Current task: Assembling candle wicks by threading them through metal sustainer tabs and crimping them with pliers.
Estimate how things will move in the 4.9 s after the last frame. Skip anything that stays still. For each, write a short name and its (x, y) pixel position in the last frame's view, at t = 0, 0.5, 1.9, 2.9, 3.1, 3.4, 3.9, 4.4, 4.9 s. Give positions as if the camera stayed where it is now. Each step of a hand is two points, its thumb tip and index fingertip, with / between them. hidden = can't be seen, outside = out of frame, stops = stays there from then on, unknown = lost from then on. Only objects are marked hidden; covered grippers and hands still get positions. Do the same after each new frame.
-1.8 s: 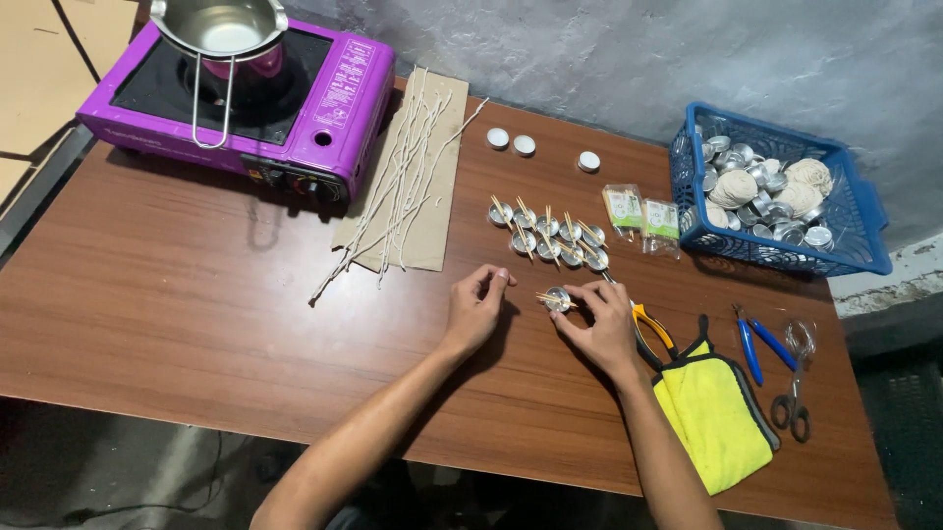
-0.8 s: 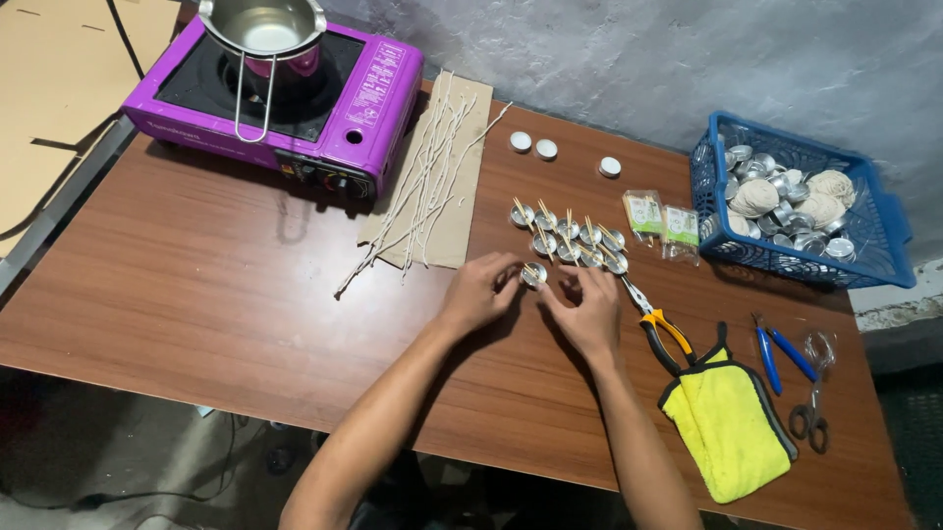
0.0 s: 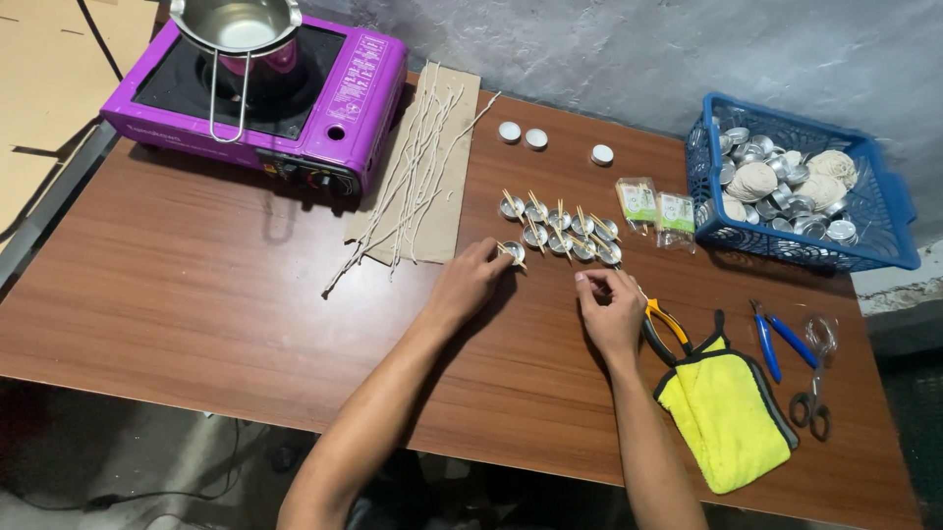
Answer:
metal tealight cup with toothpicks: (513, 253) (510, 233) stops
orange and black pliers: (656, 312) (656, 312) (646, 310) (689, 299) stops
left hand: (502, 264)/(508, 264) (492, 237)/(500, 239) (493, 244)/(492, 243) (484, 272)/(481, 270) (482, 271)/(481, 269) (482, 268)/(479, 269) (478, 267)/(472, 277) (435, 244)/(428, 240) (417, 243)/(413, 241)
right hand: (578, 276)/(582, 277) (573, 278)/(577, 279) (624, 318)/(656, 296) (671, 293)/(699, 300) (673, 292)/(702, 300) (679, 287)/(709, 298) (903, 440)/(898, 437) (836, 408)/(850, 411) (802, 394)/(835, 416)

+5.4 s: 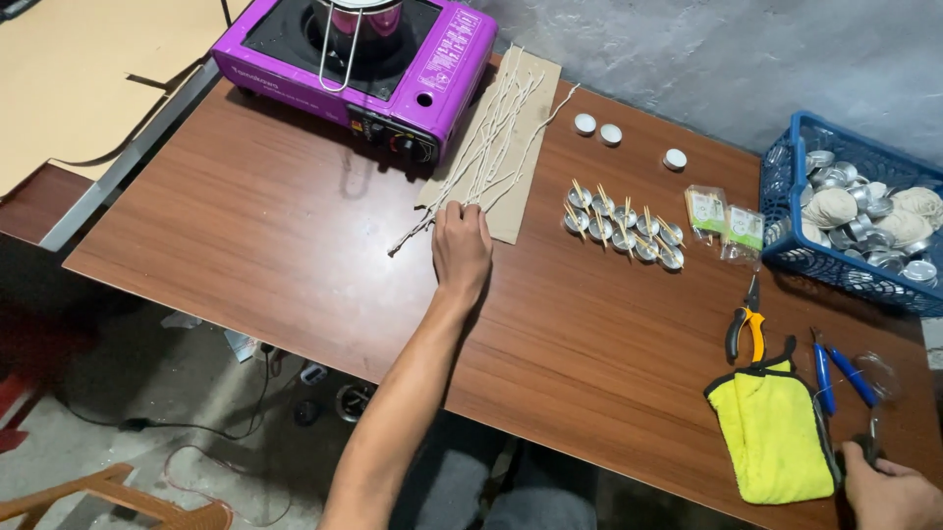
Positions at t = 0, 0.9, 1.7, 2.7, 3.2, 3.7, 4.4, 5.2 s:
black-handled scissors: (871, 440) (916, 454) (835, 401) (657, 355) (645, 316) (632, 326) (619, 327) (618, 326)
long white wick string: hidden hidden (505, 217) (534, 261) (547, 252) (554, 275) (564, 285) (559, 286)
left hand: (479, 213)/(476, 217) (470, 195)/(464, 193) (511, 238)/(529, 219) (563, 271)/(556, 264) (579, 251)/(577, 249) (580, 275)/(582, 279) (585, 285)/(588, 291) (586, 290)/(587, 292)
right hand: (852, 443)/(872, 474) (914, 458)/(910, 457) (799, 421)/(798, 403) (641, 388)/(632, 388) (629, 334)/(619, 342) (623, 338)/(602, 358) (605, 345)/(598, 366) (605, 345)/(600, 373)

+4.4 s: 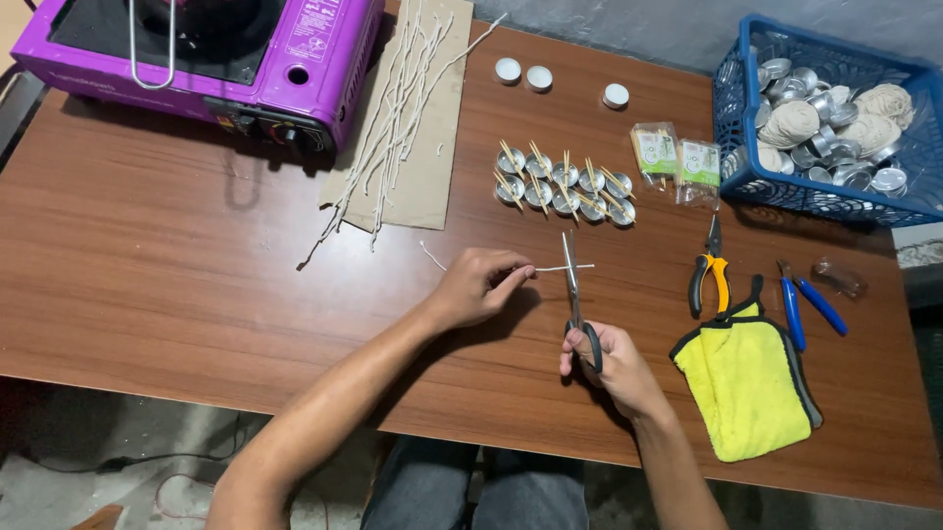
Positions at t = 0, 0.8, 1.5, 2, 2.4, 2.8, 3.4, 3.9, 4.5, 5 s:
black-handled scissors: (575, 306) (573, 305) (569, 305) (645, 292) (671, 304) (673, 286) (747, 283) (760, 296) stops
long white wick string: (508, 269) (504, 271) (493, 272) (433, 235) (399, 214) (405, 213) (408, 216) (410, 217) (409, 206) (409, 206)
left hand: (530, 268)/(535, 273) (532, 272)/(535, 272) (529, 271)/(532, 270) (477, 219)/(476, 213) (421, 176)/(417, 176) (430, 182)/(417, 184) (440, 190)/(429, 183) (445, 193)/(436, 186) (456, 198)/(450, 194) (463, 202)/(457, 197)
right hand: (564, 327)/(560, 348) (563, 326)/(563, 356) (557, 321)/(560, 356) (623, 310)/(622, 326) (659, 332)/(685, 356) (665, 313)/(687, 322) (726, 306)/(759, 316) (747, 321)/(776, 327) (674, 204)/(672, 194) (657, 180)/(666, 181)

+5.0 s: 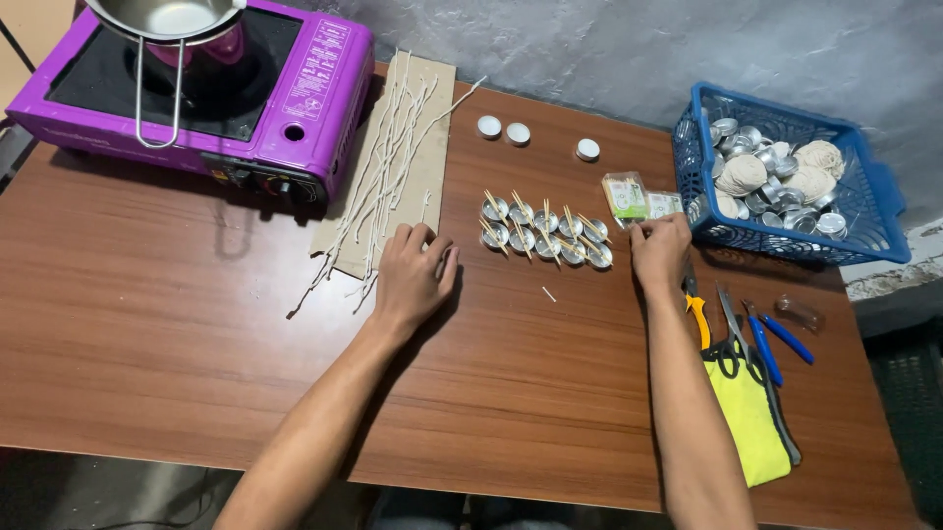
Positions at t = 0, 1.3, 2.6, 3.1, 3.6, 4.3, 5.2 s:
pair of wooden toothpicks: hidden hidden (650, 246) (551, 327) (542, 326) (542, 327) (541, 314)
left hand: (455, 251)/(448, 246) (453, 252)/(448, 247) (458, 249)/(453, 241) (528, 324)/(535, 300) (530, 330)/(540, 327) (530, 326)/(537, 324) (526, 314)/(528, 311)
right hand: (632, 227)/(640, 228) (639, 225)/(644, 227) (646, 266)/(657, 269) (567, 341)/(569, 338) (555, 331)/(555, 329) (554, 330)/(551, 327) (556, 314)/(552, 315)

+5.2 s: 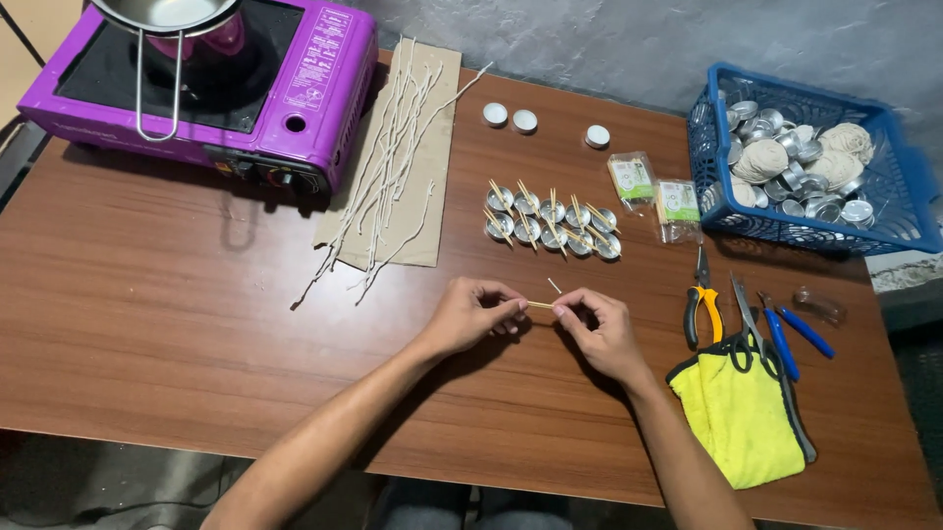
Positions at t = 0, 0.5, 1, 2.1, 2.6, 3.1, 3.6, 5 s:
short white wick piece: (554, 286) (554, 283) (576, 289) (553, 298) (550, 302) (550, 303) (546, 304) (546, 318)
pair of wooden toothpicks: (541, 305) (539, 283) (545, 286) (546, 297) (540, 301) (540, 302) (539, 303) (546, 316)
left hand: (525, 306)/(528, 302) (515, 287)/(520, 285) (525, 290)/(528, 292) (524, 299)/(528, 298) (524, 300)/(528, 300) (525, 305)/(531, 302) (525, 304)/(531, 304) (527, 329)/(541, 309)
right hand: (556, 305)/(552, 306) (563, 291)/(566, 289) (590, 291)/(587, 293) (559, 305)/(554, 291) (554, 305)/(550, 294) (553, 305)/(550, 302) (548, 308)/(548, 298) (556, 319)/(547, 313)

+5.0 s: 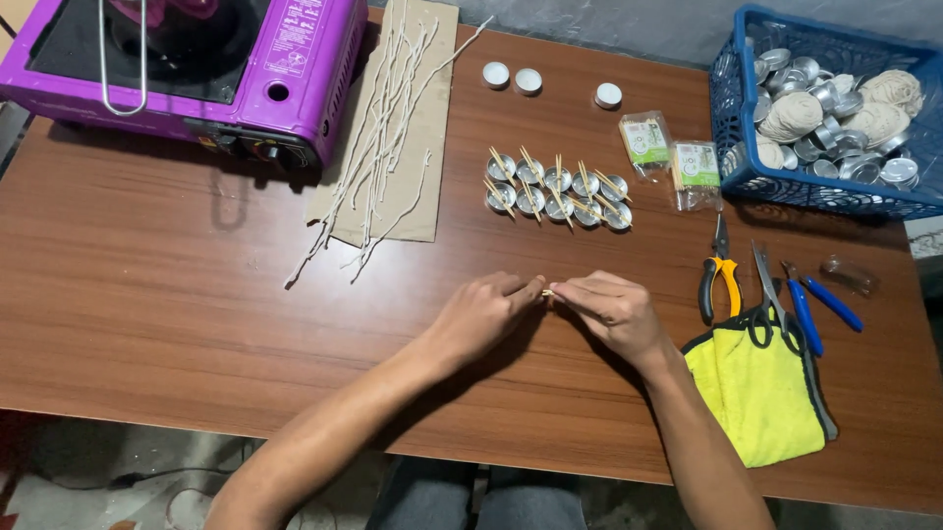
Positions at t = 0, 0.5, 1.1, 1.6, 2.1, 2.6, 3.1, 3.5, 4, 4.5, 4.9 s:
left hand: (530, 306)/(544, 286) (523, 309)/(533, 297) (516, 304)/(532, 289) (517, 308)/(531, 294) (516, 300)/(525, 293) (522, 298)/(517, 290) (522, 300)/(518, 291) (525, 300)/(521, 293) (523, 304)/(526, 299) (542, 304)/(543, 310) (548, 310)/(557, 310)
right hand: (559, 296)/(548, 290) (551, 299)/(543, 290) (550, 295)/(543, 287) (555, 295)/(549, 291) (647, 258)/(642, 244) (877, 416)/(911, 421) (916, 426)/(899, 431) (899, 357)/(929, 347) (628, 314)/(612, 312) (579, 288)/(579, 279) (572, 303)/(568, 284)

